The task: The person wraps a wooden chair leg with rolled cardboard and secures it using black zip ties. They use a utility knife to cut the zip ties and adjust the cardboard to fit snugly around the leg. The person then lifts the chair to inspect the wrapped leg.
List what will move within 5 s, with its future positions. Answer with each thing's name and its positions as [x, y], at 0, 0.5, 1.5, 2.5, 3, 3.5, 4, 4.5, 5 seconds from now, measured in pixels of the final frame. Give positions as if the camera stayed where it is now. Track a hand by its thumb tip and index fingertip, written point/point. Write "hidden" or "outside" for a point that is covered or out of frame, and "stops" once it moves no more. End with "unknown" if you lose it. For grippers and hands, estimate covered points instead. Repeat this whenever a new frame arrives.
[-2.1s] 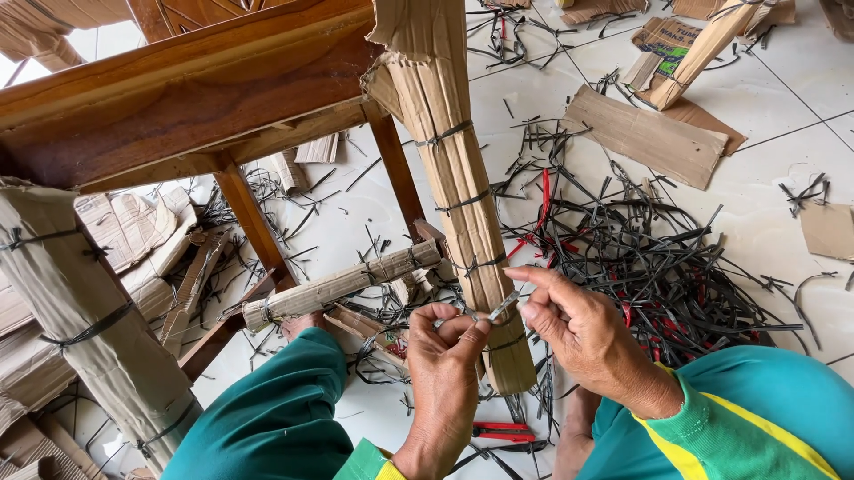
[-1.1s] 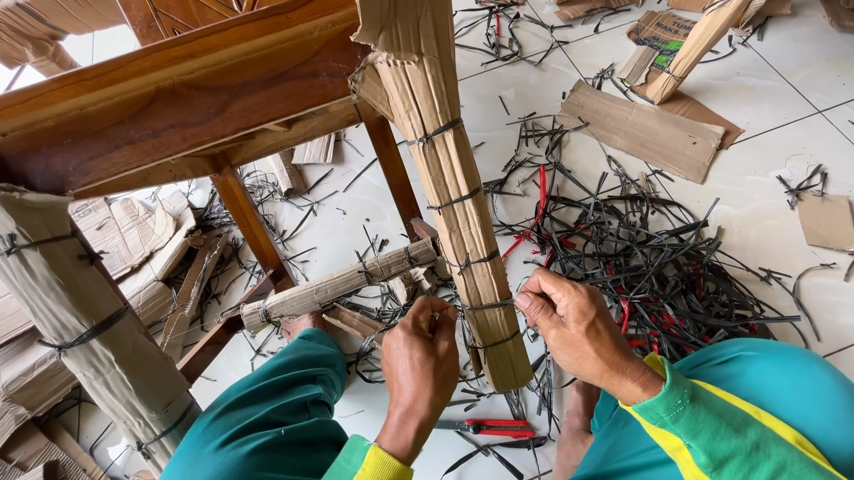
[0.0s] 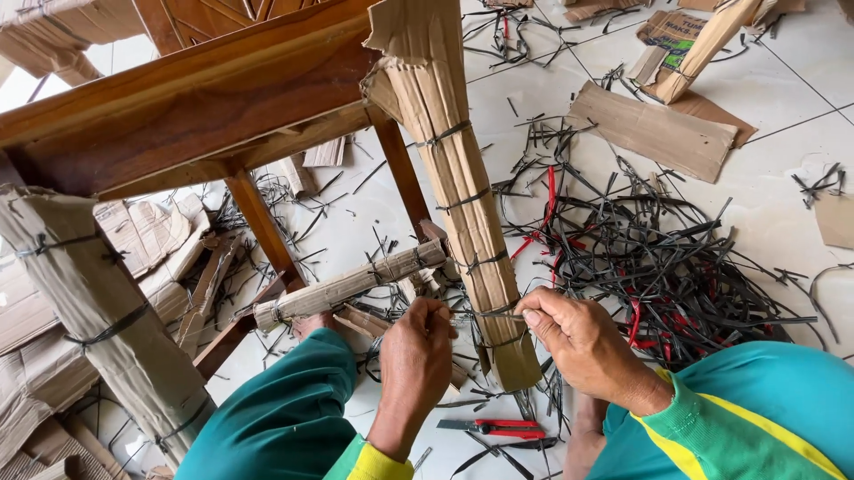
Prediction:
red utility knife: [499, 427] [499, 427] [499, 427] [499, 427] [499, 427] [499, 427] [499, 427] [486, 429] [478, 431]
left hand: [442, 310]/[450, 320] [456, 304]/[460, 310] [472, 327]/[475, 344] [460, 326]/[450, 294] [471, 315]/[456, 298] [461, 311]/[452, 331] [454, 314]/[465, 304] [484, 324]/[466, 333] [476, 326]/[460, 346]
right hand: [528, 315]/[525, 325] [521, 325]/[505, 342] [492, 364]/[470, 317] [503, 332]/[483, 306] [490, 317]/[495, 320] [519, 299]/[515, 313] [497, 366]/[505, 370] [468, 431]/[473, 440] [492, 440]/[491, 423]

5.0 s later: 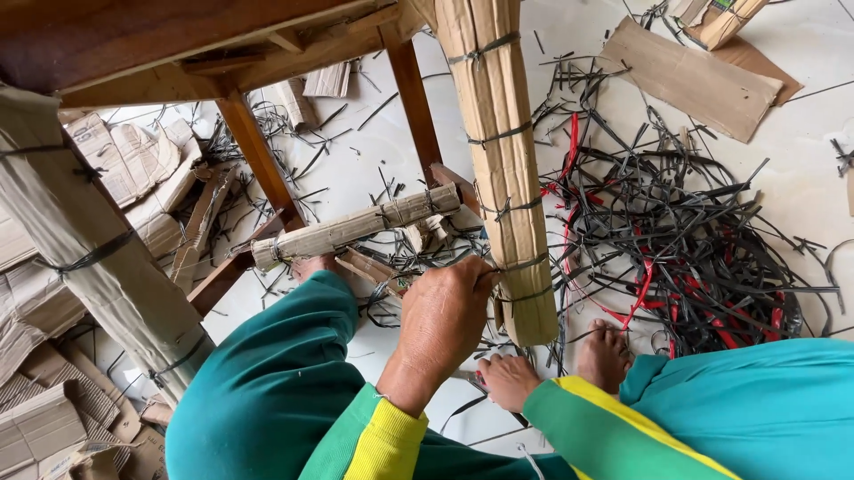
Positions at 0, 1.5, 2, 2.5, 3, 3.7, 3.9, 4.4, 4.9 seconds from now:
wooden chair: [264, 53] [264, 53] [264, 53] [264, 53] [264, 53] [257, 36] [255, 21] [267, 33] [278, 30]
red utility knife: [478, 379] [533, 343] [523, 350] [488, 383] [505, 392] stops
left hand: [495, 276]/[476, 295] [460, 279]/[455, 306] [441, 274]/[445, 298] [440, 297]/[440, 324] [380, 289]/[371, 260] [188, 300]/[136, 307] [181, 299]/[136, 311] [194, 309]/[142, 321] [209, 321]/[176, 344]
right hand: [490, 387]/[489, 372] [527, 339]/[531, 381] [517, 335]/[501, 371] [483, 383]/[495, 370] [513, 334]/[519, 319] [515, 207]/[520, 159] [495, 189]/[478, 171] [528, 87]/[463, 132] [540, 62]/[479, 132]

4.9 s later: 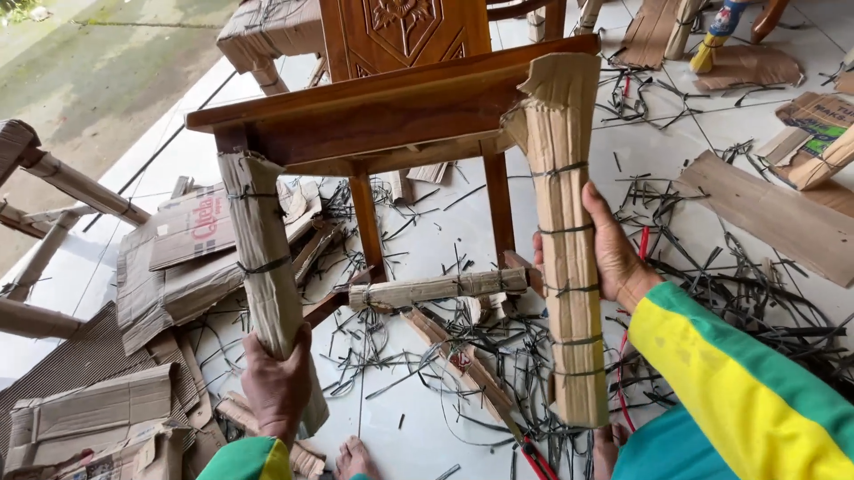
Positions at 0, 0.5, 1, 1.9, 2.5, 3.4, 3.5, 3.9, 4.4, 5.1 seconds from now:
wooden chair: [407, 137] [435, 141] [423, 141] [364, 144] [378, 135] [358, 146] [355, 150] [347, 153] [372, 146] [270, 182]
left hand: [305, 329]/[277, 341] [329, 336]/[303, 343] [296, 335]/[272, 339] [245, 326]/[220, 340] [456, 399]/[347, 331] [295, 423]/[214, 349] [294, 418]/[206, 355] [262, 407]/[160, 365] [220, 374]/[144, 319] [147, 417]/[87, 380]
right hand: [590, 184]/[538, 226] [644, 183]/[579, 227] [611, 210]/[548, 238] [486, 269]/[451, 260] [399, 299]/[380, 267] [467, 213]/[469, 226] [465, 218]/[466, 227] [465, 229]/[469, 245] [475, 247]/[493, 272] [410, 251]/[421, 257]

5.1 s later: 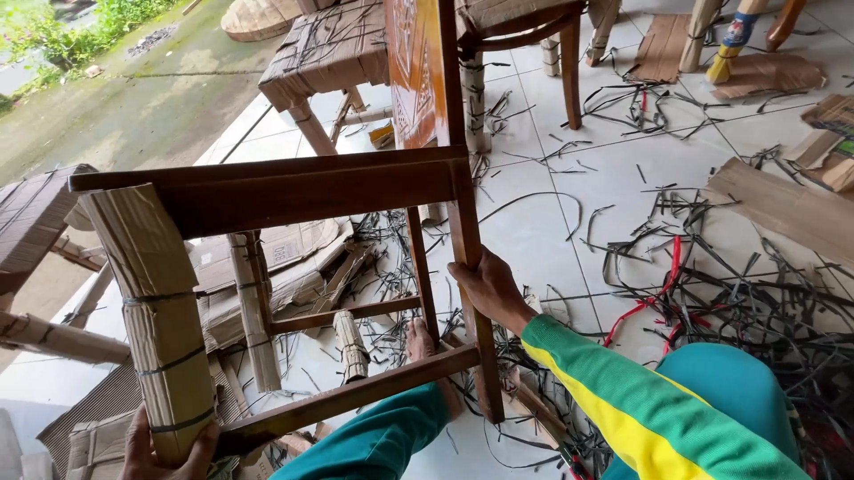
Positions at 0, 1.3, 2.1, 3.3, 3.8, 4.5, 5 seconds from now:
wooden chair: [320, 207] [284, 239] [289, 238] [266, 249] stops
short folded cardboard piece with black strap: [534, 404] [534, 404] [534, 366] [463, 280] [433, 327] [411, 393] [416, 472]
left hand: [215, 426]/[163, 392] [196, 430]/[158, 412] [195, 434]/[164, 432] [250, 403]/[232, 381] [422, 358]/[420, 335] [432, 467]/[436, 449] unknown
right hand: [450, 265]/[460, 271] [410, 259]/[428, 267] [499, 331]/[522, 341] [520, 283]/[495, 266] [473, 331]/[462, 322] [451, 375]/[445, 380] [422, 454]/[435, 434]

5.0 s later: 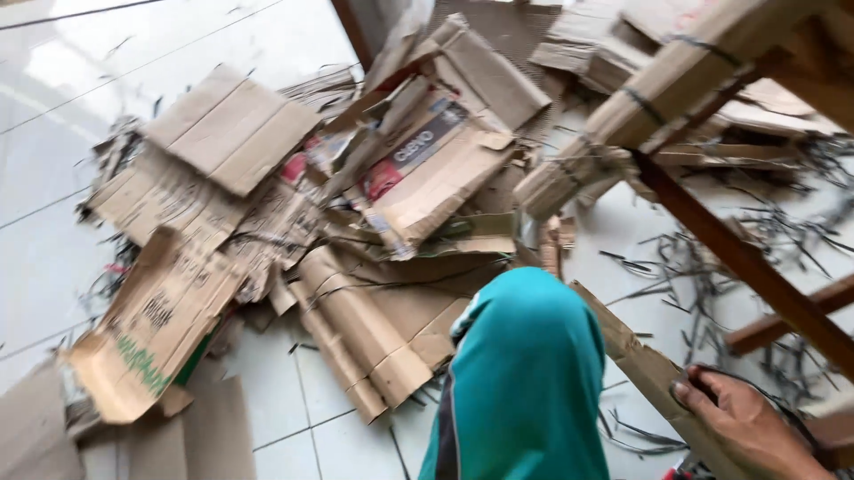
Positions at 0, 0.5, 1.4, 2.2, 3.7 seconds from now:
short folded cardboard piece with black strap: [657, 380] [699, 401] [796, 448] hidden hidden
long rolled cardboard piece: [336, 353] [336, 353] [320, 360] outside outside
right hand: [678, 382]/[684, 379] [671, 404]/[663, 412] [660, 432]/[653, 413] outside outside

